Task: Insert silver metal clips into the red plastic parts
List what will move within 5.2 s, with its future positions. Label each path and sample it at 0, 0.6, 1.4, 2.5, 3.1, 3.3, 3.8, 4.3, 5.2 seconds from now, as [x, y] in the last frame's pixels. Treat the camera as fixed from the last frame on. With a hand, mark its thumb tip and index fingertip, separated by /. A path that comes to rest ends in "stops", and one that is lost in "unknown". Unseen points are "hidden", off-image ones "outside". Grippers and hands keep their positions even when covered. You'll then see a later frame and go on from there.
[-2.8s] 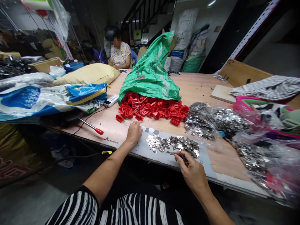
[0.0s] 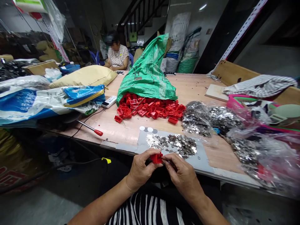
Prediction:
red plastic part: [157, 159] [156, 158] [159, 165] [143, 152] [146, 153] [148, 154] [151, 156] [147, 152] [147, 151]
silver metal clip: hidden hidden hidden [154, 147] [156, 150] [154, 155] [154, 162] hidden hidden
left hand: [161, 164]/[160, 152] [160, 164]/[158, 152] [165, 170]/[164, 159] [146, 155]/[144, 146] [146, 154]/[144, 143] [148, 154]/[146, 143] [153, 159]/[153, 147] [152, 158]/[150, 147] [151, 157]/[152, 147]
right hand: [165, 160]/[162, 160] [167, 159]/[164, 156] [164, 162]/[166, 162] [158, 148]/[156, 147] [157, 149]/[157, 150] [156, 154]/[154, 156] [157, 163]/[156, 165] [162, 157]/[155, 154] [157, 157]/[153, 157]

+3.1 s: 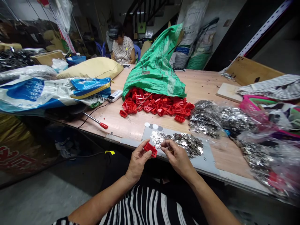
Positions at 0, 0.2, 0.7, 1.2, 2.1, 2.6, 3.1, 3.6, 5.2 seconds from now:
red plastic part: [151, 150] [153, 151] [156, 153] [152, 149] [152, 148] [151, 148] [153, 150] [157, 156] [155, 167]
silver metal clip: [161, 148] [159, 152] [159, 160] hidden hidden hidden hidden hidden hidden
left hand: [151, 151]/[149, 139] [153, 151]/[151, 139] [159, 156]/[159, 144] [157, 155]/[155, 144] [156, 154]/[157, 144] [156, 154]/[157, 146] [156, 151]/[152, 142] [154, 149]/[155, 151] [153, 159]/[152, 164]
right hand: [163, 147]/[162, 148] [162, 151]/[159, 153] [162, 160]/[161, 162] [167, 155]/[160, 151] [162, 155]/[157, 154] [160, 154]/[156, 155] [164, 158]/[158, 148] [164, 161]/[157, 151] [161, 170]/[158, 164]

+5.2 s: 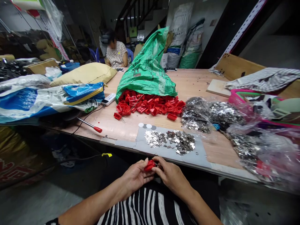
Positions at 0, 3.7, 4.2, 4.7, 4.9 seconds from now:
bunch of red plastic parts: [127, 104] [126, 113] [127, 118] [129, 120] [129, 121]
left hand: [148, 158]/[147, 163] [141, 119]/[139, 114] [127, 104]/[122, 102] [133, 111]/[129, 110] [133, 113]/[129, 111]

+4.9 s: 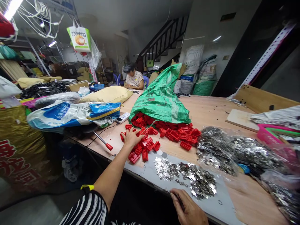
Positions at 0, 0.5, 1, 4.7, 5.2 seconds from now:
left hand: [144, 135]/[139, 132] [145, 141]/[140, 134] [143, 162]/[138, 143] [146, 160]/[138, 140] [145, 162]/[137, 145]
right hand: [174, 195]/[171, 192] [174, 194]/[171, 194] [190, 156]/[192, 144] unknown

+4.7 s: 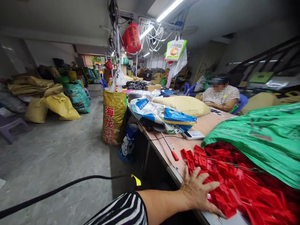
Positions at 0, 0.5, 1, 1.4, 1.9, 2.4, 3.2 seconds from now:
red plastic part: hidden hidden hidden [204, 201] [209, 207] outside outside
left hand: [227, 220]/[221, 182] [222, 220]/[214, 186] [208, 203]/[205, 194] [208, 204]/[207, 201] [212, 209]/[210, 208] outside outside

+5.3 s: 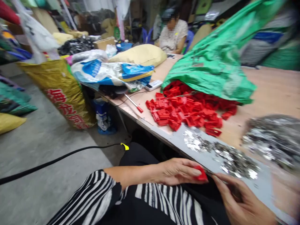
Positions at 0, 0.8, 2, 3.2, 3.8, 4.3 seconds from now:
red plastic part: [201, 174] [205, 177] [207, 182] [203, 176] [205, 179] [206, 182]
silver metal clip: [210, 174] [212, 180] hidden hidden hidden hidden
left hand: [203, 176]/[206, 171] [208, 182]/[207, 171] [212, 189]/[210, 175] [210, 187]/[205, 168] [209, 185]/[206, 170] [211, 189]/[209, 175]
right hand: [216, 182]/[215, 176] [218, 185]/[211, 181] [221, 183]/[215, 184] [211, 176]/[209, 180] [216, 175]/[215, 180] [210, 178]/[216, 184]

